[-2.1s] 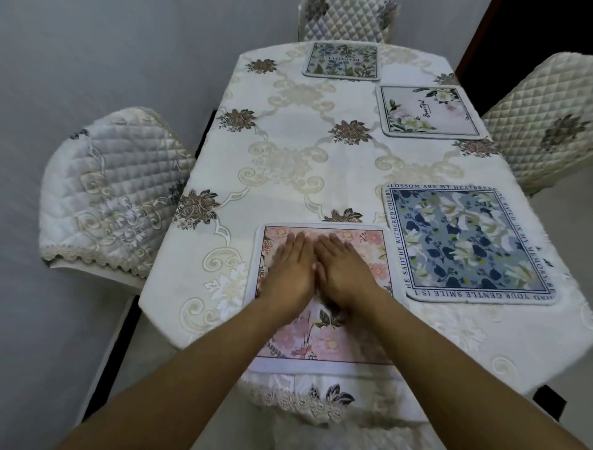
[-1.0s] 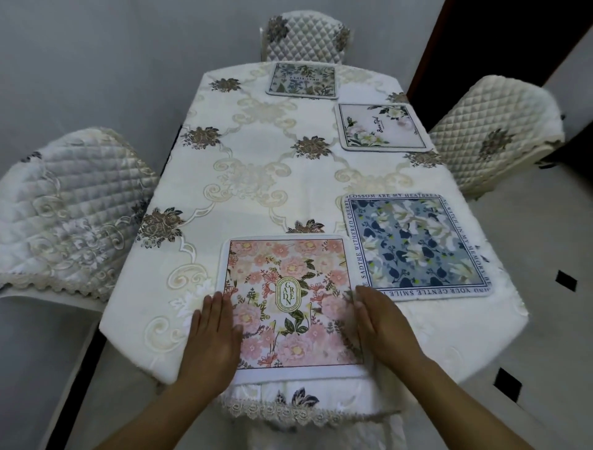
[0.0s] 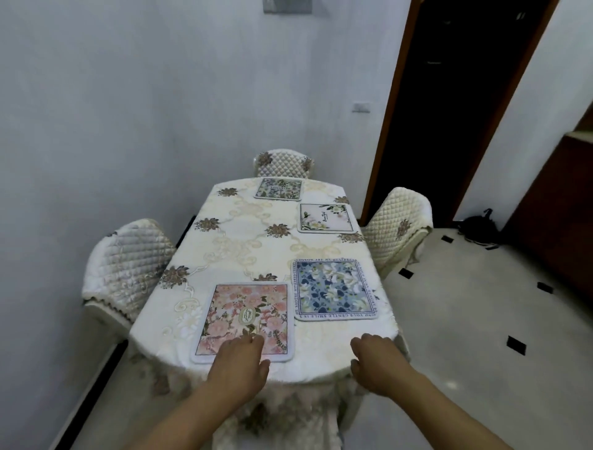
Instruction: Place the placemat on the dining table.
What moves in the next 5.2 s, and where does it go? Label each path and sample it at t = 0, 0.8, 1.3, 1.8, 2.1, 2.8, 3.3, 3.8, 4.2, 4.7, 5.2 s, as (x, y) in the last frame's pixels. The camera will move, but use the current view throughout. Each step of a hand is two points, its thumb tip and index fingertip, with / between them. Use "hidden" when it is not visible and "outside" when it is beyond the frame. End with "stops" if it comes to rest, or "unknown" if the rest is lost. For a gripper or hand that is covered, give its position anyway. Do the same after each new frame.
blue floral placemat with lettered border: (333, 287) (333, 287) (333, 287) (333, 287) (335, 288) (343, 274) (341, 296) outside outside hidden hidden
left hand: (270, 357)/(262, 345) (411, 332)/(393, 327) (359, 297)/(343, 294) (344, 295)/(331, 297) (358, 305)/(358, 307) (358, 289)/(370, 289) (380, 323)/(380, 335) outside unknown
right hand: (352, 356)/(357, 355) (483, 316)/(479, 314) (407, 271)/(408, 273) (359, 255)/(354, 258) (350, 261)/(343, 259) (345, 242)/(353, 242) (349, 250)/(356, 248) (423, 422)/(423, 411) outside unknown

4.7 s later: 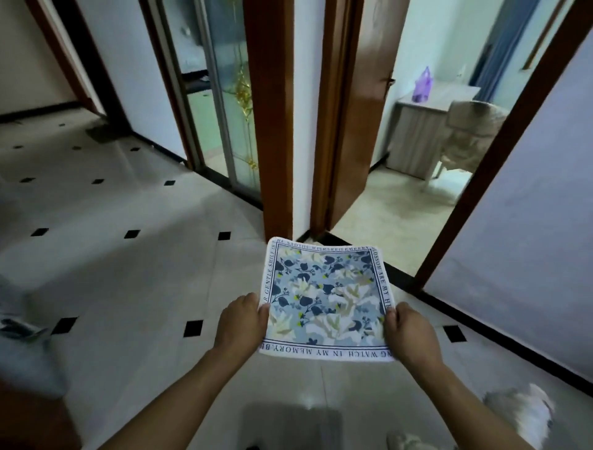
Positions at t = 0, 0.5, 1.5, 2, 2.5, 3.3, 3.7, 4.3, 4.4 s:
blue floral placemat with lettered border: (326, 298) (449, 258) outside outside outside outside outside outside outside
left hand: (266, 300)/(256, 308) (399, 232)/(390, 236) outside outside outside outside outside outside outside
right hand: (390, 308)/(395, 323) (508, 286)/(507, 300) outside outside outside outside outside outside outside

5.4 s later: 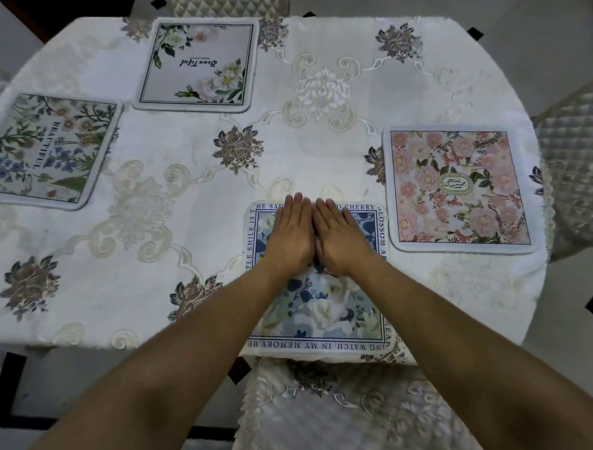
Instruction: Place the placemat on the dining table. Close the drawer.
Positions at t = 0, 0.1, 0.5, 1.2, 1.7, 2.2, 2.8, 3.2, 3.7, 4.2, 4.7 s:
left hand: (311, 230)/(302, 203) (309, 219)/(296, 194) (284, 258)/(263, 227) (310, 316)/(298, 296) (471, 363)/(437, 335) outside outside outside outside outside outside
right hand: (314, 231)/(317, 205) (322, 224)/(326, 197) (362, 263)/(377, 234) (392, 337)/(397, 319) (584, 358)/(590, 341) outside outside outside outside outside outside

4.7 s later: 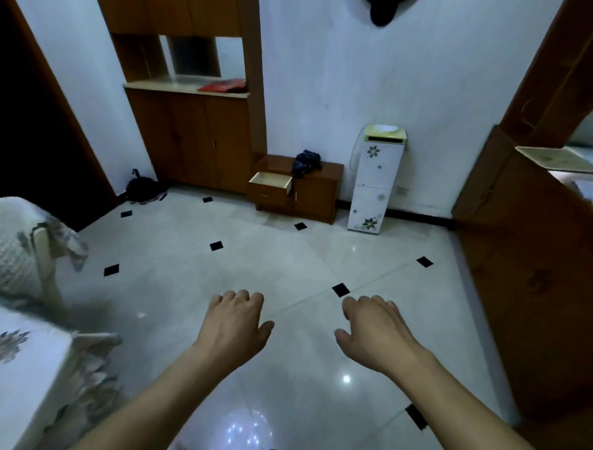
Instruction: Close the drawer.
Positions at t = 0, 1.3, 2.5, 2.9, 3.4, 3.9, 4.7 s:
left hand: (271, 318)/(255, 310) (251, 140)/(245, 140) (258, 119)/(256, 119) (255, 136)/(254, 136) (259, 180)/(258, 181) (261, 182)/(260, 184) (270, 175)/(269, 174)
right hand: (338, 324)/(348, 315) (273, 139)/(278, 139) (265, 119)/(268, 120) (262, 134)/(263, 134) (268, 183)/(268, 181) (271, 184)/(273, 186) (278, 176)/(279, 177)

